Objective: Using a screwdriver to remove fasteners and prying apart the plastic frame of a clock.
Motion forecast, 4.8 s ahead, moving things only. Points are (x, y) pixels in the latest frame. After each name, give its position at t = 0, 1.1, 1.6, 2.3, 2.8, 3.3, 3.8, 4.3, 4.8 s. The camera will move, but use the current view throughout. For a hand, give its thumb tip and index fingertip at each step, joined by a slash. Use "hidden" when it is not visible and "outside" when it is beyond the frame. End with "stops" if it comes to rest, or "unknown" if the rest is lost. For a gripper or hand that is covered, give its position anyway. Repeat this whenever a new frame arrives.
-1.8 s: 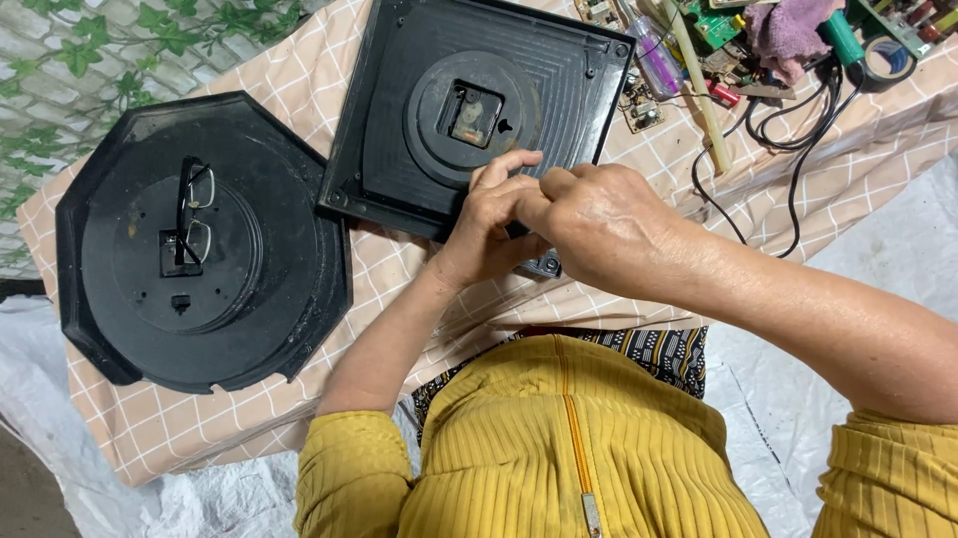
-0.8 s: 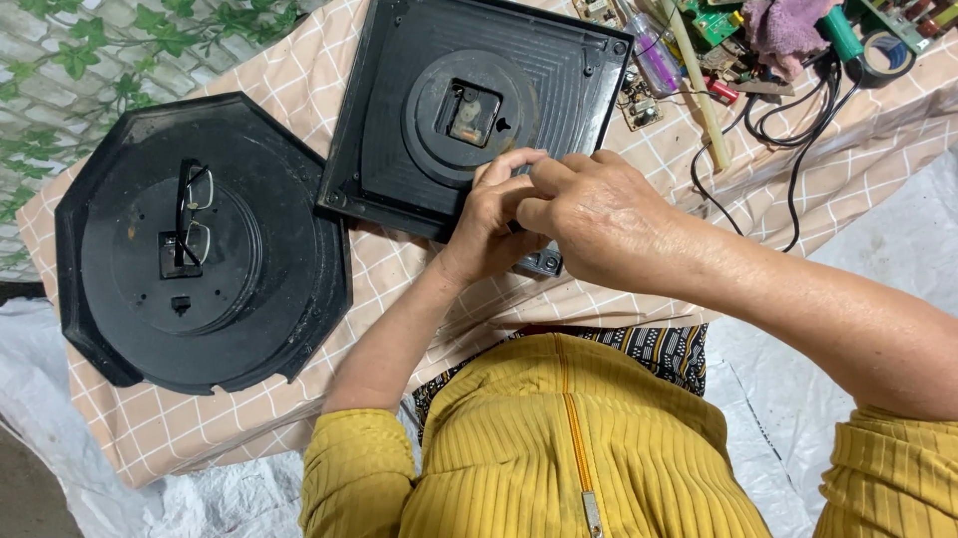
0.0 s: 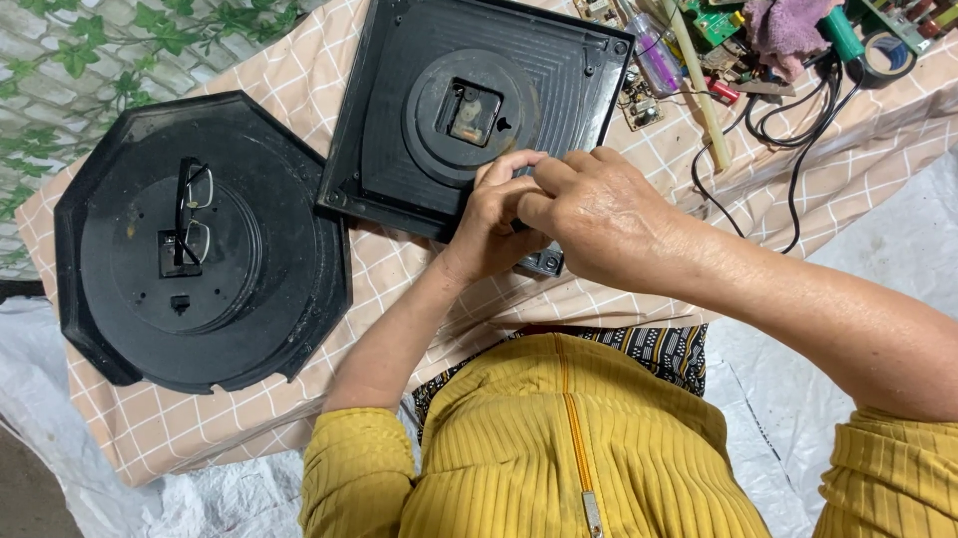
right hand: (548, 223)/(540, 213) (545, 214)/(554, 200) (556, 217)/(558, 207) (546, 228)/(548, 197) (547, 221)/(555, 201) (543, 216)/(560, 207) (548, 220)/(556, 209) (550, 228)/(556, 208) (563, 221)/(550, 218)

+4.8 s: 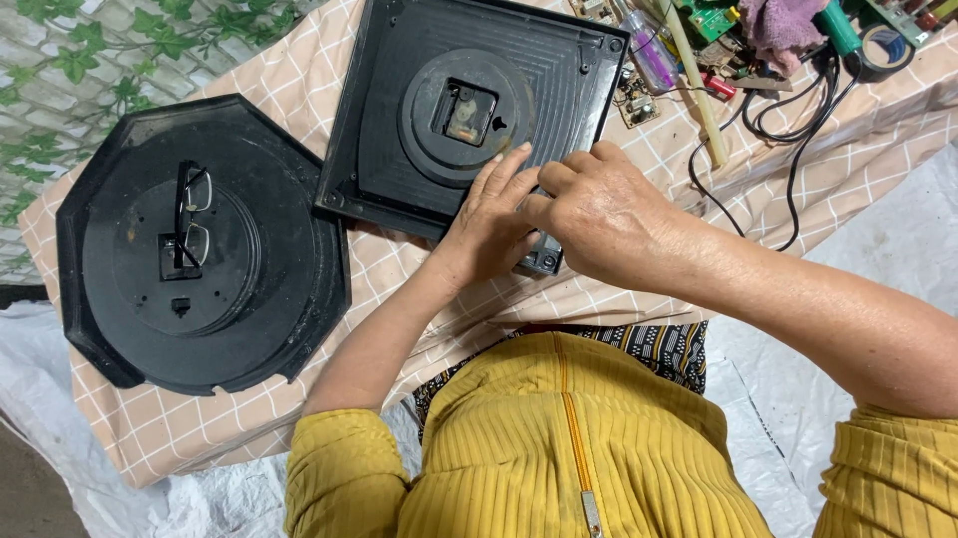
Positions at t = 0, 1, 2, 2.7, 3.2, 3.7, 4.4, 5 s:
yellow and red screwdriver: hidden hidden (727, 89) (664, 94) (652, 98) stops
left hand: (538, 230)/(540, 216) (544, 226)/(553, 203) (515, 217)/(538, 222) (541, 217)/(546, 215) (545, 223)/(544, 227) (551, 228)/(562, 219) (544, 219)/(551, 218) (545, 227)/(561, 220)
right hand: (560, 220)/(546, 217) (557, 214)/(549, 215) (774, 79)/(782, 74) (673, 106)/(686, 102) (648, 118)/(669, 105) stops

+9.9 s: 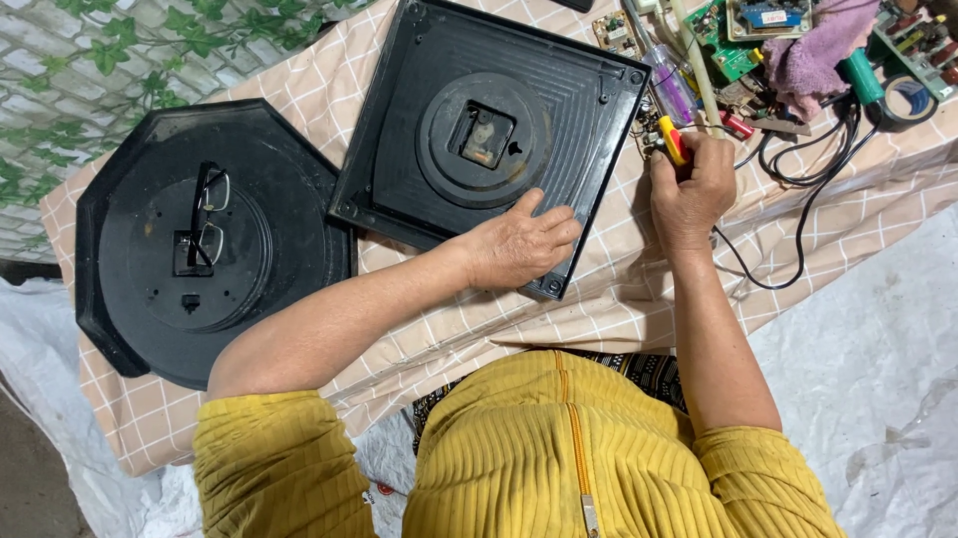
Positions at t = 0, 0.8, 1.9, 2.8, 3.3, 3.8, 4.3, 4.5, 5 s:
left hand: (554, 247)/(554, 247) (556, 248)/(557, 246) (551, 248)/(570, 237) (561, 253)/(565, 250) (503, 191)/(490, 198) (385, 247)/(380, 260) (355, 249)/(352, 246) (407, 274)/(405, 251) (441, 263)/(433, 249)

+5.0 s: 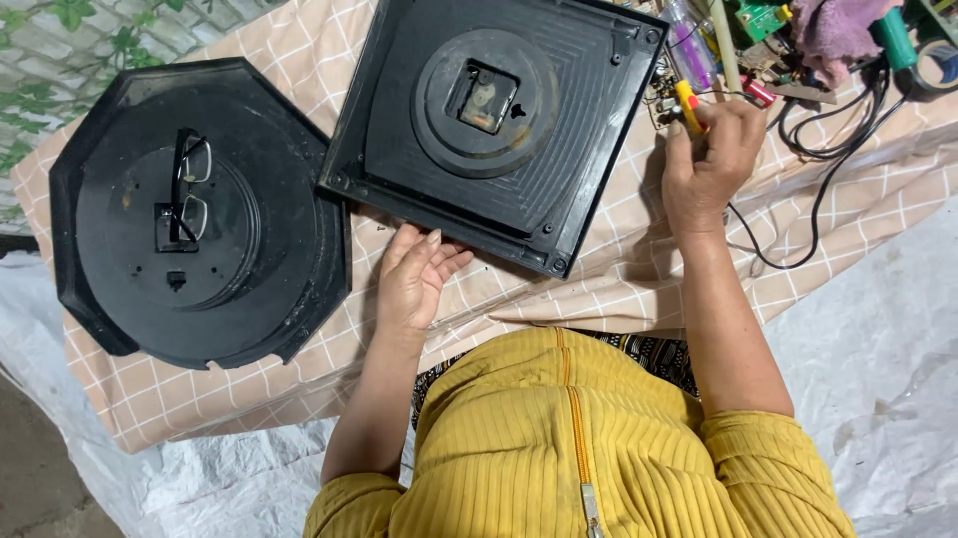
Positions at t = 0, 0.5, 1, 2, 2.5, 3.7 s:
square black plastic clock: (488, 105) (484, 89) (484, 85) (472, 84) (475, 94) (478, 94)
left hand: (438, 237)/(429, 221) (441, 223)/(434, 208) (432, 220)/(422, 204) (452, 244)/(430, 189) (479, 260)/(444, 207) (489, 252)/(473, 230)
right hand: (683, 122)/(697, 112) (612, 196)/(621, 185) (585, 241)/(601, 174) (574, 242)/(601, 196) (578, 240)/(612, 202) (606, 235)/(603, 213)

